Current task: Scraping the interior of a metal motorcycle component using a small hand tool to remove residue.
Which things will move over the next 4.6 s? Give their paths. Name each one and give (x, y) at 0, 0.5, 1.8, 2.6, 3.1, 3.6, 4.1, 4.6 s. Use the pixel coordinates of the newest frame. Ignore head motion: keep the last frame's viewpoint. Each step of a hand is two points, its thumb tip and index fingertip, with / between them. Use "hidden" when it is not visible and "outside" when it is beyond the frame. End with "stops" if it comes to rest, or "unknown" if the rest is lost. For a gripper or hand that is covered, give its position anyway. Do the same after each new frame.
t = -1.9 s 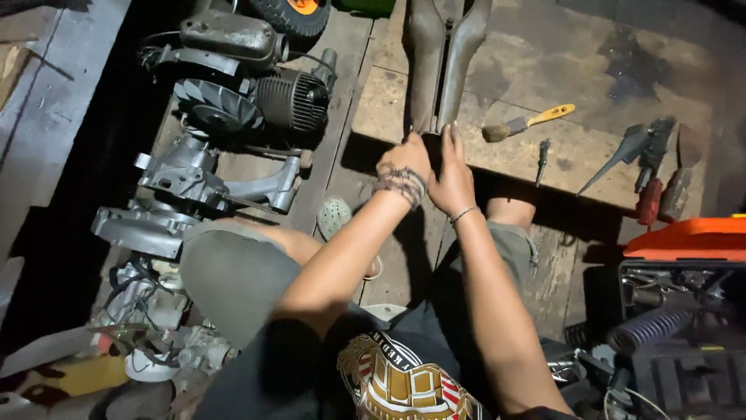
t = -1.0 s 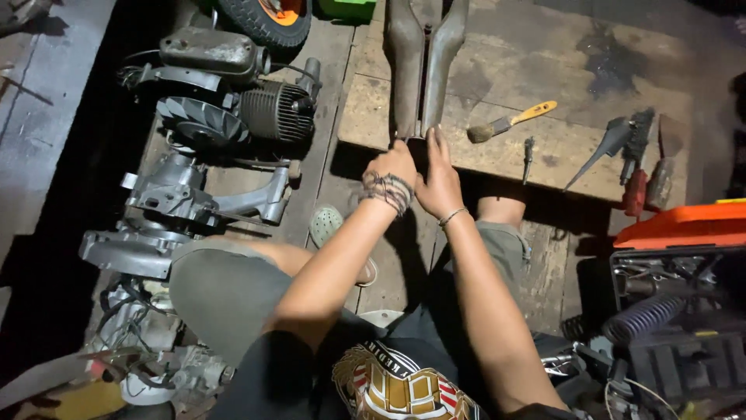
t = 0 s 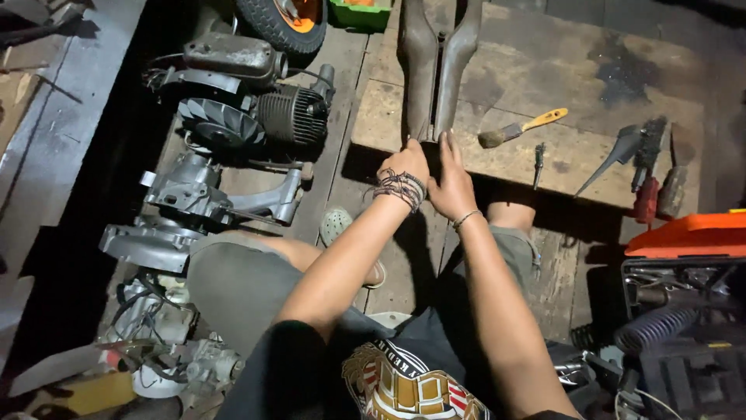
yellow-handled paintbrush: (522, 126) (522, 126) (522, 126) (522, 126) (522, 126) (523, 127) (498, 63) (436, 133)
small dark-handled metal file: hidden hidden hidden hidden hidden (372, 151) (343, 131) (351, 129)
left hand: (417, 160)/(413, 159) (416, 160)/(412, 161) (414, 148)/(411, 147) (408, 167)/(408, 167) (383, 162)/(375, 162) (379, 143)/(380, 145) (347, 118)/(349, 125) (348, 139)/(345, 131)
right hand: (430, 183)/(441, 131) (430, 182)/(440, 132) (426, 184)/(439, 133) (424, 185)/(439, 134) (486, 134)/(496, 126) (512, 127)/(536, 126) (478, 68)/(484, 60) (428, 138)/(429, 134)

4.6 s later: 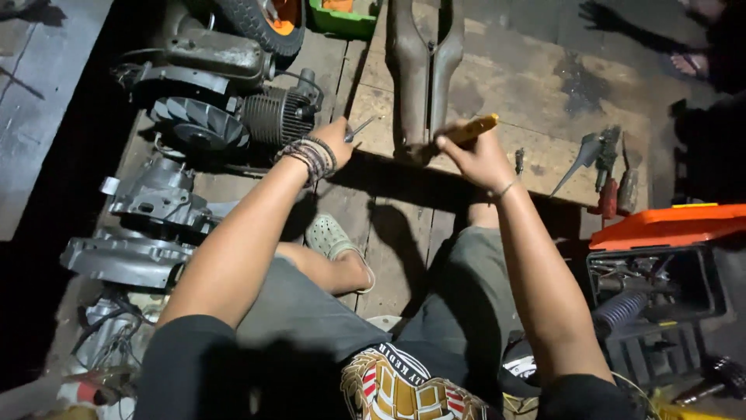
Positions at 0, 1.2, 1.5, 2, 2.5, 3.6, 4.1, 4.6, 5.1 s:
yellow-handled paintbrush: (457, 136) (477, 115) (468, 158) (477, 148) (476, 143) (457, 172) (470, 172) (464, 184) (467, 167)
small dark-handled metal file: (352, 133) (395, 110) (397, 119) (392, 121) (383, 115) (362, 117) stops
left hand: (351, 143)/(346, 136) (388, 121)/(379, 126) (391, 130)/(383, 129) (384, 134)/(379, 128) (376, 130)/(368, 122) (357, 126)/(349, 122) (355, 130)/(348, 130) stops
right hand: (438, 142)/(438, 139) (457, 113)/(452, 107) (446, 158)/(447, 152) (453, 152)/(454, 152) (450, 147)/(452, 144) (437, 163)/(437, 161) (451, 155)/(453, 159) (443, 171)/(454, 169) (451, 147)/(453, 143)

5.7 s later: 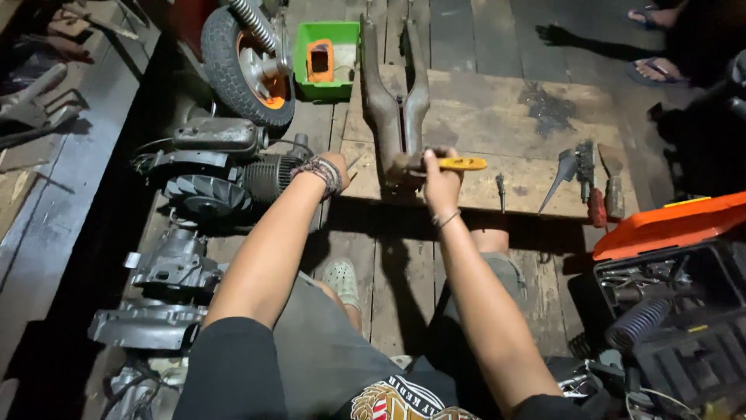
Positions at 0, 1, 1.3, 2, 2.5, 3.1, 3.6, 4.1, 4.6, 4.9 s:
yellow-handled paintbrush: (441, 165) (426, 103) (413, 91) (483, 152) (469, 159) stops
small dark-handled metal file: (351, 165) hidden hidden (359, 160) (366, 165) (418, 178) (431, 189) (422, 190) (423, 195) (425, 208)
left hand: (342, 178)/(336, 180) (346, 168)/(336, 171) (353, 168)/(343, 171) (358, 166)/(351, 170) (360, 175)/(357, 173) (422, 186)/(413, 172) (402, 173)/(384, 155) (407, 178)/(387, 159) stops
right hand: (422, 148)/(446, 146) (411, 101)/(432, 100) (392, 89)/(398, 87) (464, 145)/(474, 151) (478, 162)/(492, 169) (417, 210)/(416, 203) (443, 210)/(442, 189) (420, 204)/(427, 188) (424, 211)/(427, 193) (426, 223)/(429, 204)

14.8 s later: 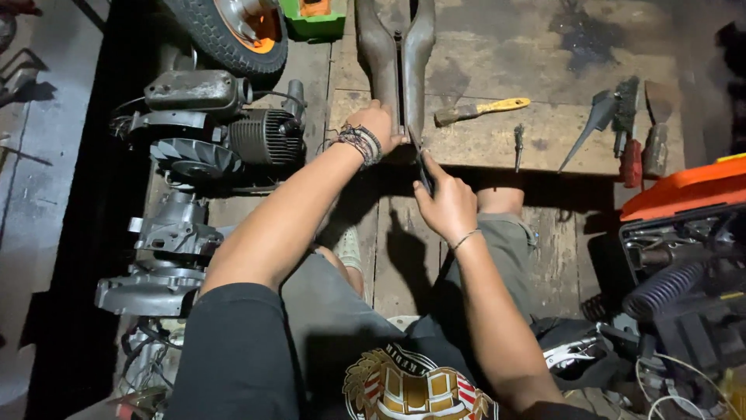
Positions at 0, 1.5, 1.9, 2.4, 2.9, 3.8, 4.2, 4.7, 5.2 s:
small dark-handled metal file: (420, 159) (423, 172) (422, 167) (419, 149) (425, 146) (425, 143) (422, 145) (420, 154) (421, 157)
right hand: (417, 187)/(425, 153) (423, 195)/(427, 166) (422, 189)/(427, 160) (414, 174)/(423, 146) (428, 162)/(430, 145) (425, 158)/(431, 140) (420, 159)/(426, 140) (417, 174)/(422, 150) (422, 177)/(428, 155)

